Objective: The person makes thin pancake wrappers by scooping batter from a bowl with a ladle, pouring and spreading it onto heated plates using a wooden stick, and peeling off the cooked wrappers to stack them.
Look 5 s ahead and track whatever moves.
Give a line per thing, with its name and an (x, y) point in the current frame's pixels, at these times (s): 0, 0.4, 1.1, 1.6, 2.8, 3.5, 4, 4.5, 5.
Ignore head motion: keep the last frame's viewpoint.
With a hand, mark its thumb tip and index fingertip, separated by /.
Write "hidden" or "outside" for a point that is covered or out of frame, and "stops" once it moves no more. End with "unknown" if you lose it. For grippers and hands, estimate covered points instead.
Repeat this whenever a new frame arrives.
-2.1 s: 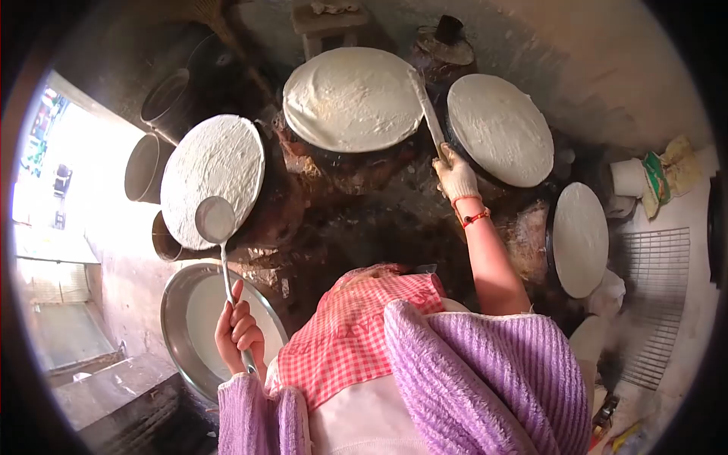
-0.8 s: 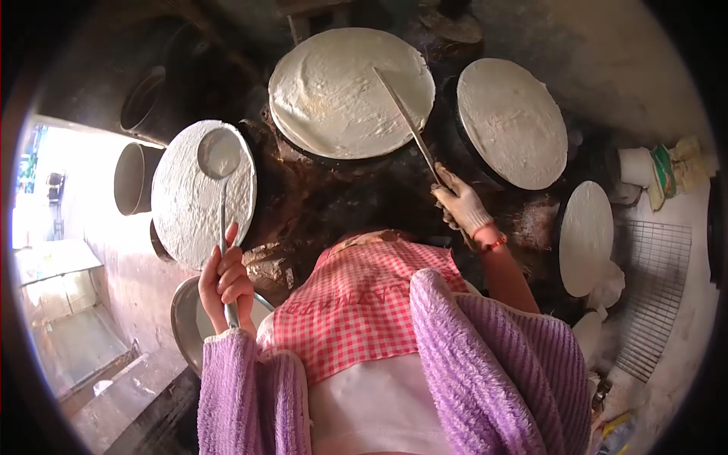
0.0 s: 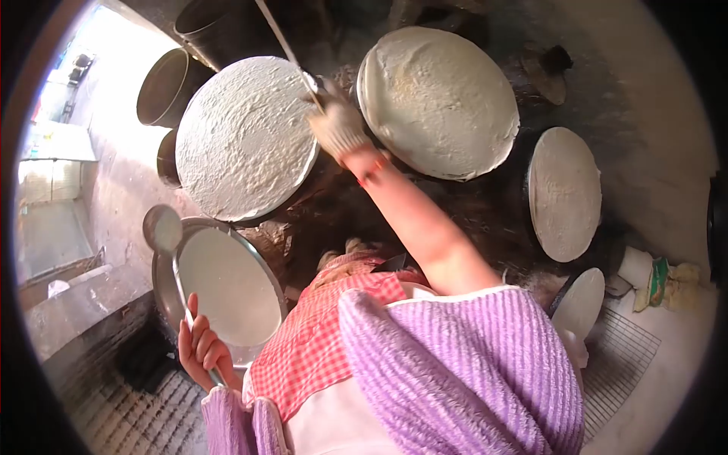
metal ladle: (177, 276) (176, 240) (240, 221) (248, 205) (238, 244) (221, 261) (223, 231) (240, 207) (283, 233)
flat wooden stick: (290, 55) (492, 27) outside outside (343, 13) (345, 1) outside hidden hidden
thin round pancake wrapper: (439, 102) (439, 102) (439, 102) (440, 103) (434, 108) (439, 102) (450, 91) (491, 80) (573, 122)
left hand: (180, 323)/(194, 295) (172, 291)/(191, 261) (241, 292)/(261, 244) (257, 288)/(274, 235) (255, 321)/(263, 269) (236, 331)/(245, 282) (232, 306)/(245, 253) (241, 287)/(262, 234) (268, 309)/(294, 266)
right hand: (310, 112)/(306, 100) (482, 62)/(482, 56) (473, 31)/(463, 18) (465, 31)/(451, 17) (411, 33)/(387, 24) (411, 29)/(391, 20) (431, 11)/(411, 1) (516, 6)/outside (674, 146)/(684, 129)

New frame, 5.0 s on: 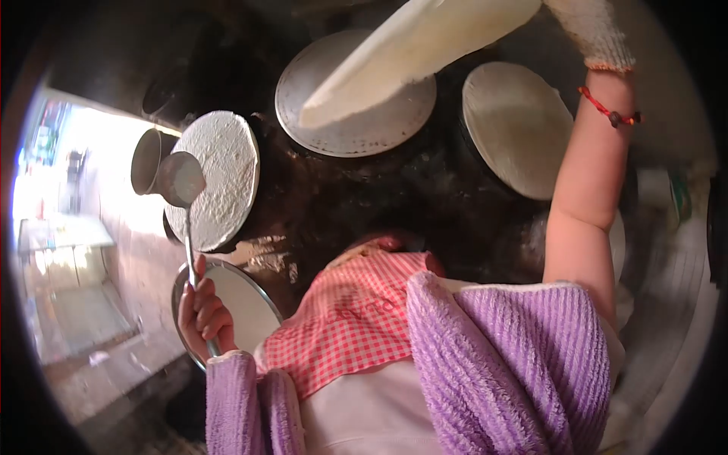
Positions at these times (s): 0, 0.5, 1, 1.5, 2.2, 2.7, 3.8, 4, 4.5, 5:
metal ladle: (188, 233) (280, 225) (513, 259) (620, 313) (640, 340) (551, 349) (223, 336) (220, 335) (128, 402) (176, 371)
flat wooden stick: hidden hidden hidden hidden (601, 370) (622, 318) (214, 335) (233, 316) (126, 353) (219, 301)
thin round pancake wrapper: (419, 48) (587, 200) (654, 302) (667, 374) (618, 374) stops
left hand: (184, 286)/(201, 256) (258, 258)/(284, 244) (484, 276)/(505, 275) (610, 335)/(612, 330) (634, 369)/(630, 357) (517, 383)/(553, 360) (231, 345)/(239, 347) (224, 338)/(231, 337) (136, 407)/(130, 391) (179, 384)/(176, 371)
right hand: outside (696, 233)/(710, 215) (690, 330)/(697, 322) unknown

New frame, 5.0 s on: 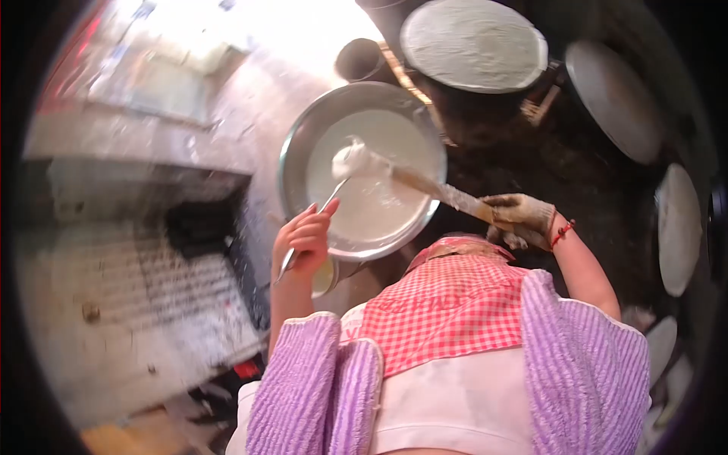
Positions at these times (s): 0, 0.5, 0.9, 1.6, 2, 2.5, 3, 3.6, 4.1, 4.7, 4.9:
metal ladle: (333, 196) (640, 52) (664, 108) (591, 32) (586, 37) (620, 9) (554, 7) outside outside (546, 22) (567, 42)
flat wooden stick: (446, 195) (663, 197) (666, 147) (643, 86) (627, 70) (648, 100) (659, 99) (613, 55) (607, 57) (635, 86) (608, 74)
left hand: (311, 206)/(338, 198) (620, 37)/(643, 67) (665, 113)/(663, 121) (586, 45)/(592, 53) (573, 38)/(590, 49) (602, 12)/(624, 25) (552, 26)/(564, 33) (491, 12)/(514, 9) outside (542, 49)/(535, 31) (559, 69)/(556, 49)
right hand: (495, 215)/(483, 203) (650, 217)/(649, 210) (654, 191)/(658, 182) (641, 113)/(640, 114) (629, 96)/(630, 95) (653, 127)/(650, 127) (662, 131)/(658, 129) (634, 90)/(627, 84) (638, 95)/(632, 87) (656, 130)/(653, 122) (634, 109)/(628, 100)

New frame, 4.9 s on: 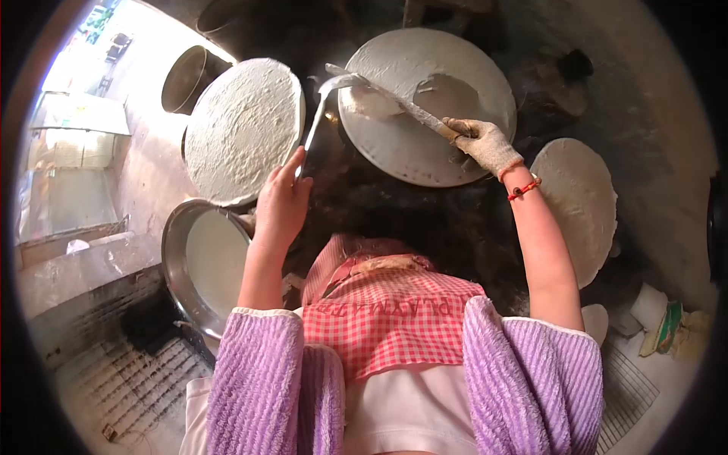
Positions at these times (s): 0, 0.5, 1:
metal ladle: (314, 125) (372, 187) (181, 222)
flat wooden stick: (407, 106) (485, 204) (374, 190)
left hand: (304, 183)/(299, 150) (347, 229)/(353, 199) (192, 243)/(201, 227)
right hand: (453, 138)/(447, 124) (448, 258)/(455, 251) (373, 223)/(367, 221)

